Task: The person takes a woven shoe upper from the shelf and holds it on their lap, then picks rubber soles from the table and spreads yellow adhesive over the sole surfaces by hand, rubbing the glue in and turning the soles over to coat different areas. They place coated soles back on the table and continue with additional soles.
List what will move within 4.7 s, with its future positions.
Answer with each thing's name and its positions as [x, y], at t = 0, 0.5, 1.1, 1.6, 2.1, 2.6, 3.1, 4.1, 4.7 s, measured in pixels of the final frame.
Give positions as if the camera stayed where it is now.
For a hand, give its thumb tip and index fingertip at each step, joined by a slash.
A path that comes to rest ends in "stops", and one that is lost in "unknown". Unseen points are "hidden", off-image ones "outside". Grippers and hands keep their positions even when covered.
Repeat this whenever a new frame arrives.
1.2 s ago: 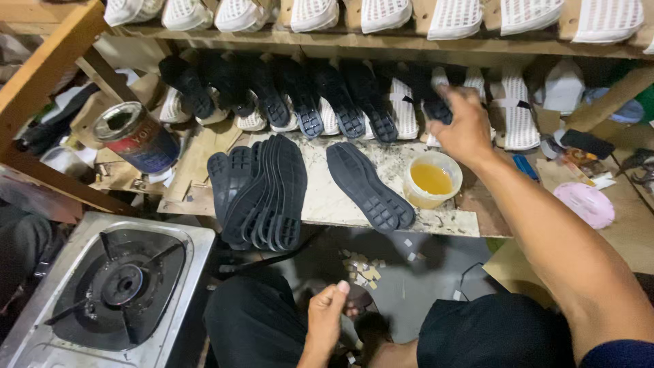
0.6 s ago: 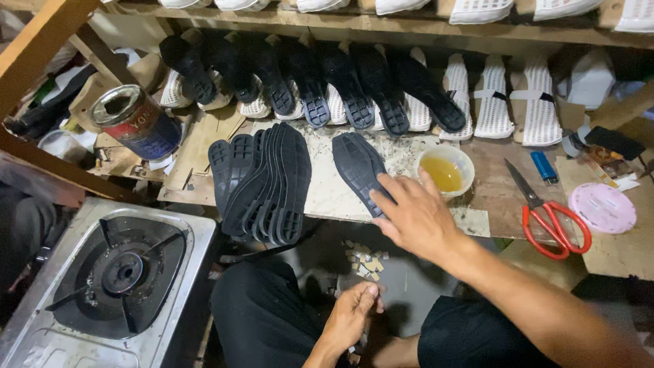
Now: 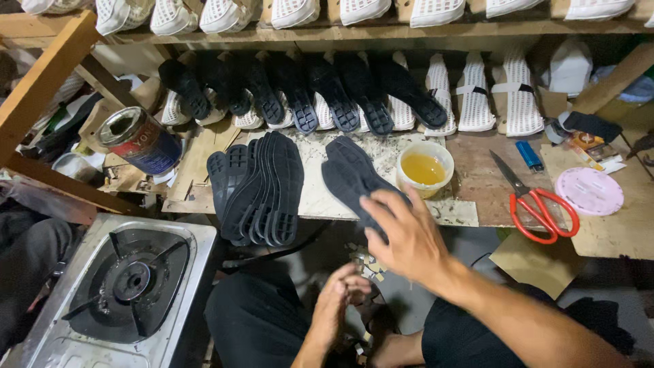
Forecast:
black rubber sole: [360, 198] [353, 306] [349, 316] [361, 327] [348, 308] [349, 301] [340, 307] [344, 293] [335, 274]
left hand: [337, 277]/[355, 265] [345, 289]/[354, 287] [340, 294]/[354, 282] [355, 307]/[369, 295] [332, 276]/[344, 266] [347, 316]/[352, 294] [342, 331]/[345, 294] [343, 320]/[348, 278] [345, 304]/[329, 264]
right hand: [367, 235]/[364, 201] [400, 192]/[411, 159] [396, 292]/[386, 269] [403, 297]/[377, 286] [385, 331]/[366, 323] [398, 253]/[397, 226] [423, 188]/[437, 179] [388, 322]/[366, 329] [378, 321]/[372, 280]

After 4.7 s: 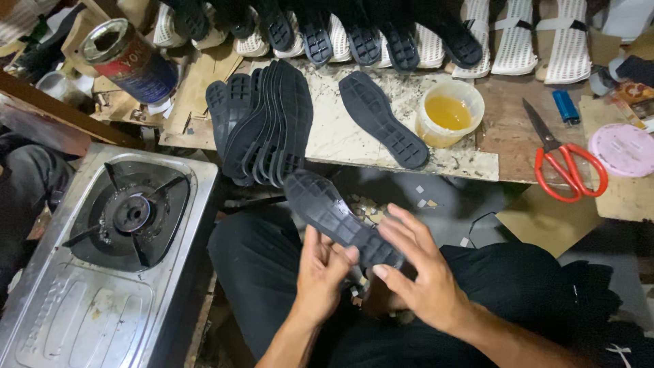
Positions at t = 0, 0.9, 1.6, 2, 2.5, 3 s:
black rubber sole: [341, 222] [367, 257] [368, 265] [381, 279] [380, 270] [366, 270]
left hand: [351, 251]/[337, 210] [368, 275]/[373, 254] [368, 271]/[376, 239] [375, 295]/[387, 271] [374, 292]/[386, 254] [362, 274]/[368, 235]
right hand: [384, 270]/[382, 230] [424, 138]/[442, 103] [398, 264]/[378, 242] [423, 233]/[396, 219] [416, 233]/[393, 219] [399, 270]/[372, 264]

